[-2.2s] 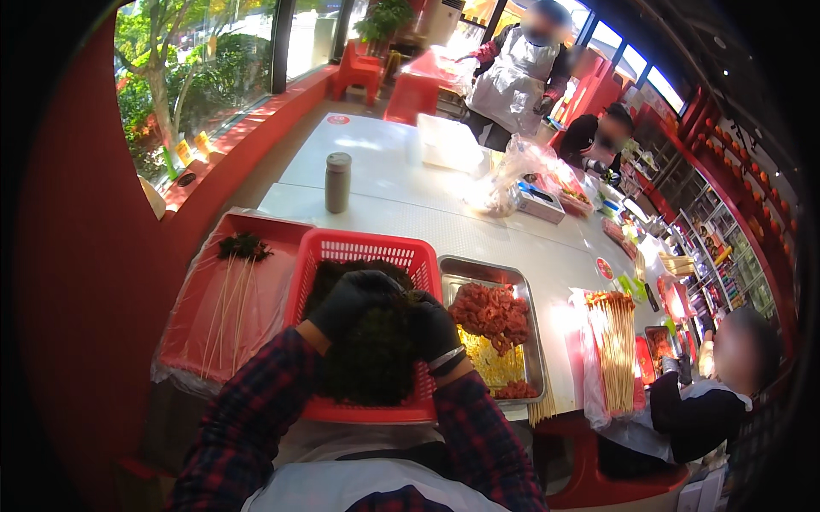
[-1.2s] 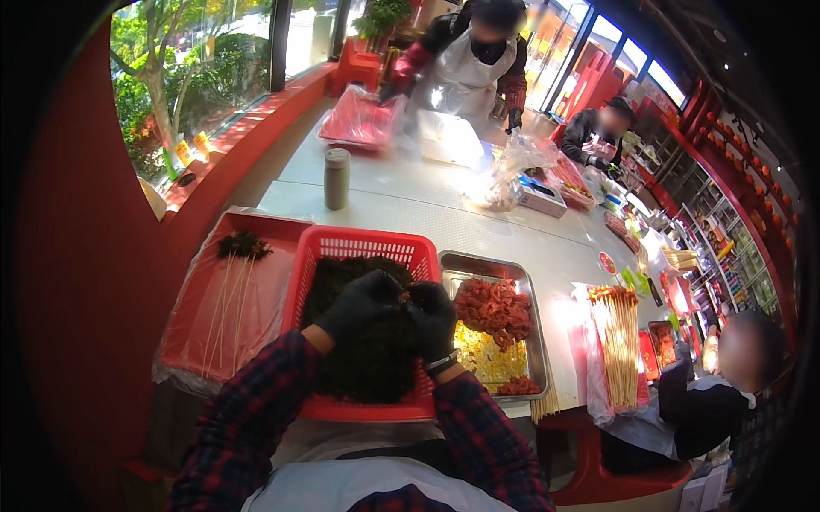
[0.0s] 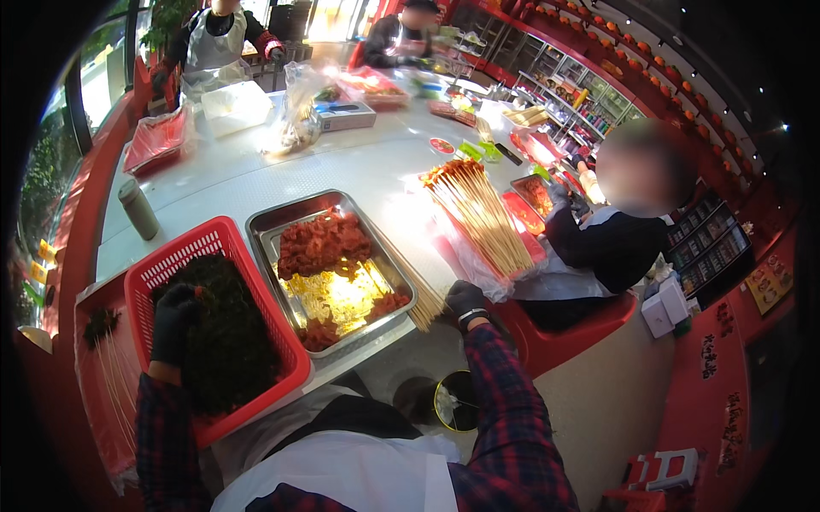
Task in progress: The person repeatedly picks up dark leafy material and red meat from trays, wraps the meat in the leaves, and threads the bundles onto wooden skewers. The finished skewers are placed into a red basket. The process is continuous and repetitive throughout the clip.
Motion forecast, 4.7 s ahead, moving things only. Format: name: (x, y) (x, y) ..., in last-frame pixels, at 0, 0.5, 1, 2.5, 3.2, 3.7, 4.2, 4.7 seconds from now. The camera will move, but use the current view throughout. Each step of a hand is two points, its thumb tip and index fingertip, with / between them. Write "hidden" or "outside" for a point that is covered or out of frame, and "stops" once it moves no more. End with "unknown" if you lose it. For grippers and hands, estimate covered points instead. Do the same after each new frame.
leaf-wrapped meat bundle: (197, 293) (207, 289) (190, 290) (200, 292) (193, 281) (193, 285) (195, 294) (88, 291)
wooden skewer: (442, 311) (430, 262) (223, 256) (270, 365) (265, 354) (253, 343) (216, 369) (110, 378)
left hand: (195, 302)/(196, 290) (210, 300)/(210, 290) (200, 290)/(201, 281) (200, 295)/(205, 280) (193, 287)/(198, 276) (195, 291)/(200, 277) (203, 290)/(211, 285) (100, 306)/(97, 300)
right hand: (451, 295)/(452, 295) (452, 299)/(456, 285) (244, 275)/(241, 273) (225, 303)/(219, 290) (230, 300)/(223, 285) (232, 296)/(220, 285) (226, 300)/(226, 287) (232, 295)/(225, 267)

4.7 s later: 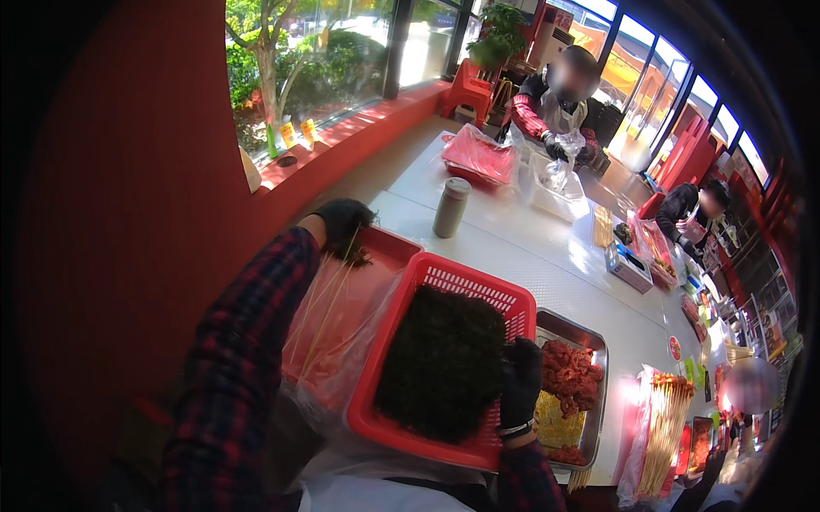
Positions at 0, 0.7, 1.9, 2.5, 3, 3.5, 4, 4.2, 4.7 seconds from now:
leaf-wrapped meat bundle: (364, 221) (379, 271) stops
wooden skewer: (327, 302) (331, 320) stops
dark leafy wrap: hidden (459, 340) (495, 327) (497, 338) (476, 341) (487, 339) (487, 346) (496, 345) (476, 338)
left hand: (360, 240)/(361, 233) (448, 347)/(458, 342) (497, 325)/(500, 322) (486, 348)/(499, 338) (461, 344)/(466, 338) (485, 331)/(490, 327) (475, 348)/(481, 350) (479, 337)/(490, 338) (469, 336)/(473, 325)
right hand: (501, 363)/(516, 340) (516, 354)/(526, 339) (509, 346)/(519, 330) (494, 345)/(492, 333) (479, 355)/(478, 341) (486, 351)/(486, 343) (496, 352)/(495, 344) (504, 349)/(503, 339) (484, 358)/(484, 344)

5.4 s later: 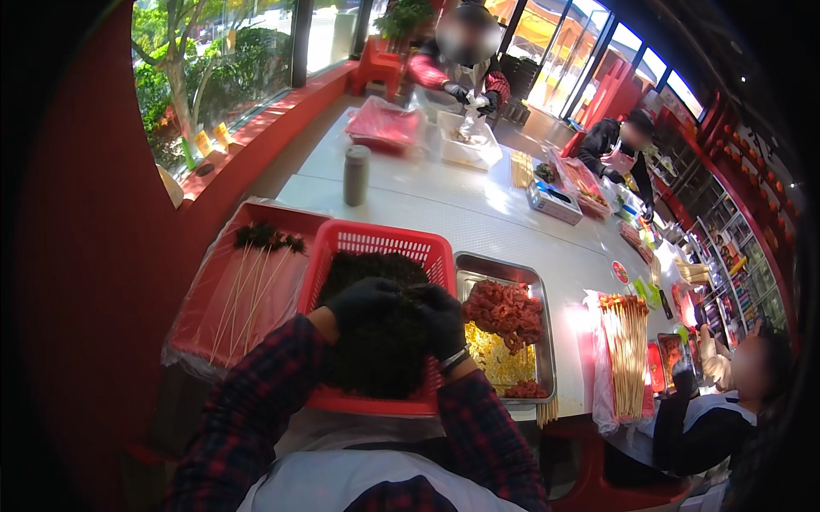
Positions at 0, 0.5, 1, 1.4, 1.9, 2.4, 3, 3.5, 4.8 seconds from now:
dark leafy wrap: (406, 293) (424, 296) (407, 292) (405, 293) (423, 303) (403, 295) (408, 292) (389, 286) (390, 285)
left hand: (398, 299)/(405, 299) (412, 310)/(419, 300) (399, 290)/(402, 285) (399, 299)/(405, 292) (409, 322)/(414, 318) (404, 305)/(408, 297) (399, 298)/(403, 294) (413, 323)/(422, 309) (387, 296)/(393, 297)
right hand: (416, 304)/(413, 292) (436, 296)/(436, 288) (413, 314)/(410, 295) (414, 306)/(413, 290) (428, 296)/(430, 288) (407, 314)/(407, 294) (422, 298)/(421, 288) (410, 302)/(406, 294) (394, 299)/(399, 281)

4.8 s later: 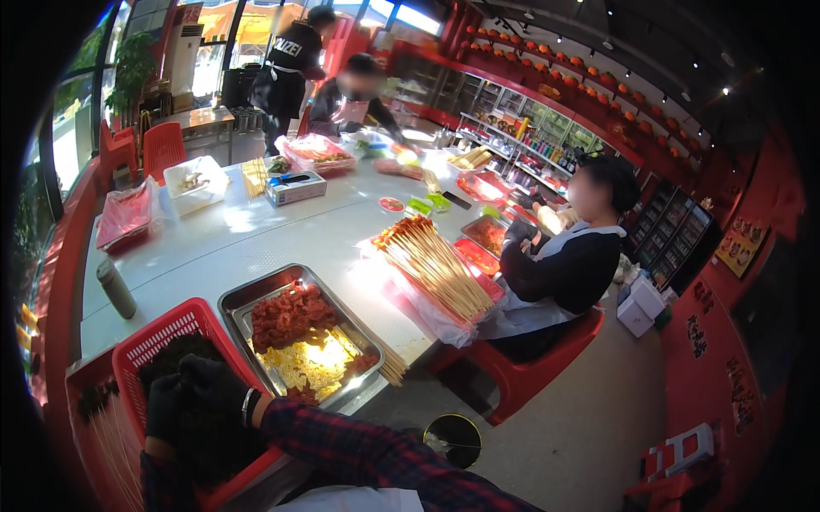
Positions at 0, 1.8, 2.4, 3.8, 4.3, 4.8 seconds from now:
dark leafy wrap: (181, 372) (189, 373) (184, 376) (192, 370) stops
piece of red meat: hidden (322, 324) (308, 334) (195, 371) stops
left hand: (186, 383)/(192, 380) (188, 376)/(189, 370) (187, 377)/(189, 370) (178, 370)/(186, 360) (197, 372)/(198, 360) (192, 373)/(194, 363)
right hand: (191, 382)/(183, 365) (331, 336)/(326, 333) (311, 340)/(312, 342) (207, 377)/(192, 370) (212, 372)/(198, 338) (207, 378)/(192, 345)

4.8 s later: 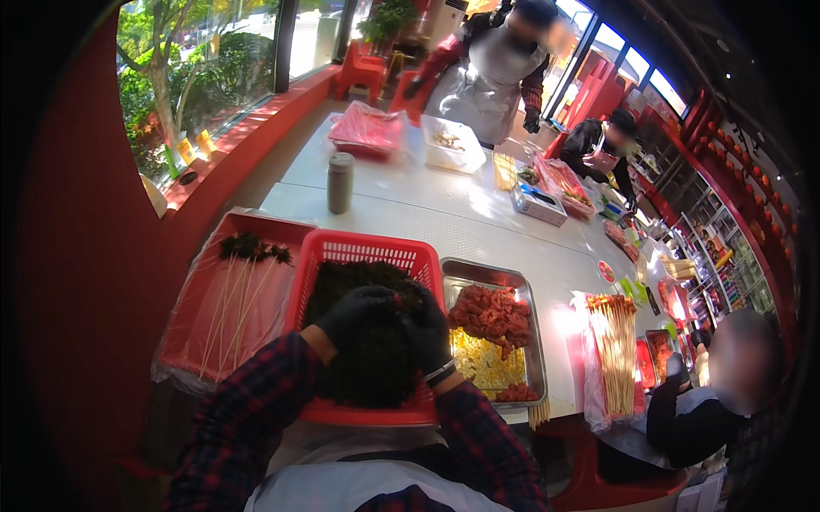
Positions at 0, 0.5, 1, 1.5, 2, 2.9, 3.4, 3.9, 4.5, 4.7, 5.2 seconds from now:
dark leafy wrap: (398, 301) (394, 294) (409, 304) (411, 311) (412, 307) (383, 305) (372, 302) (378, 303) (385, 294) stops
piece of red meat: (398, 298) (393, 293) (399, 298) (406, 302) (413, 307) (382, 303) (372, 300) (380, 302) (383, 300) stops
wooden skewer: hidden hidden hidden hidden hidden hidden (537, 406) (544, 408) (473, 311) (488, 382) (488, 393)
left hand: (390, 304)/(398, 296) (387, 300)/(392, 291) (394, 310)/(401, 301) (401, 328)/(409, 320) (399, 321)/(403, 308) (375, 310)/(385, 302) (368, 303)/(376, 294) (383, 309)/(390, 303) (380, 294)/(386, 288) stops
right hand: (401, 317)/(409, 282) (396, 314)/(407, 283) (411, 312)/(406, 304) (419, 316)/(415, 306) (416, 315)/(422, 300) (441, 334)/(447, 314) (550, 400)/(551, 400) (557, 414)/(565, 408) (423, 316)/(420, 304) (413, 327)/(409, 314) (411, 325)/(406, 311)

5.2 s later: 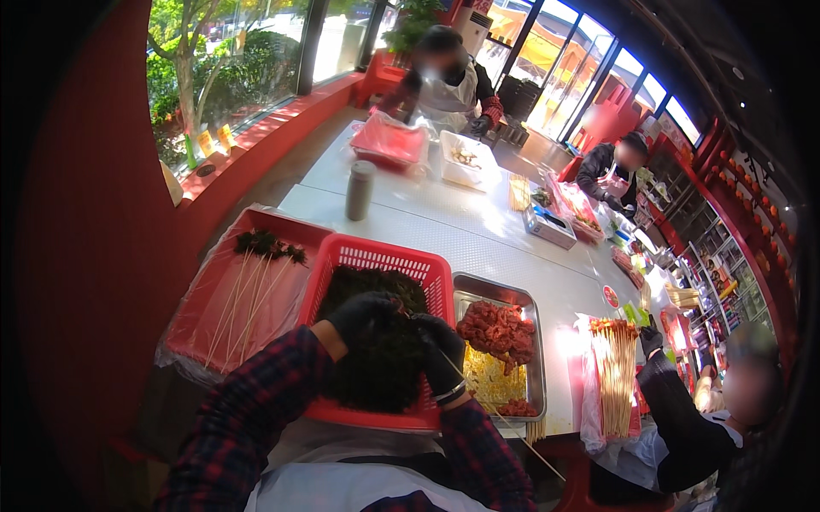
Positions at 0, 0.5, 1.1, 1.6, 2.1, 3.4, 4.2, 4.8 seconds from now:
dark leafy wrap: (400, 306) (405, 309) (411, 307) (411, 312) (411, 314) (283, 252) stops
wooden skewer: (488, 406) (487, 408) (488, 411) (494, 398) (480, 402) (256, 300) stops
clump of dark leaves: hidden hidden hidden hidden hidden (388, 315) (400, 303) (426, 331)
left hand: (393, 302)/(400, 300) (398, 305)/(405, 300) (400, 305)/(405, 299) (399, 306)/(406, 300) (403, 316)/(409, 313) (381, 326)/(391, 322) (401, 292)/(406, 286) (427, 342)/(419, 338)
right hand: (421, 334)/(417, 319) (421, 334)/(419, 322) (422, 331)/(422, 321) (427, 333)/(424, 323) (419, 334)/(423, 324) (432, 320)/(443, 302) (438, 317)/(441, 306) (442, 317)/(448, 303)

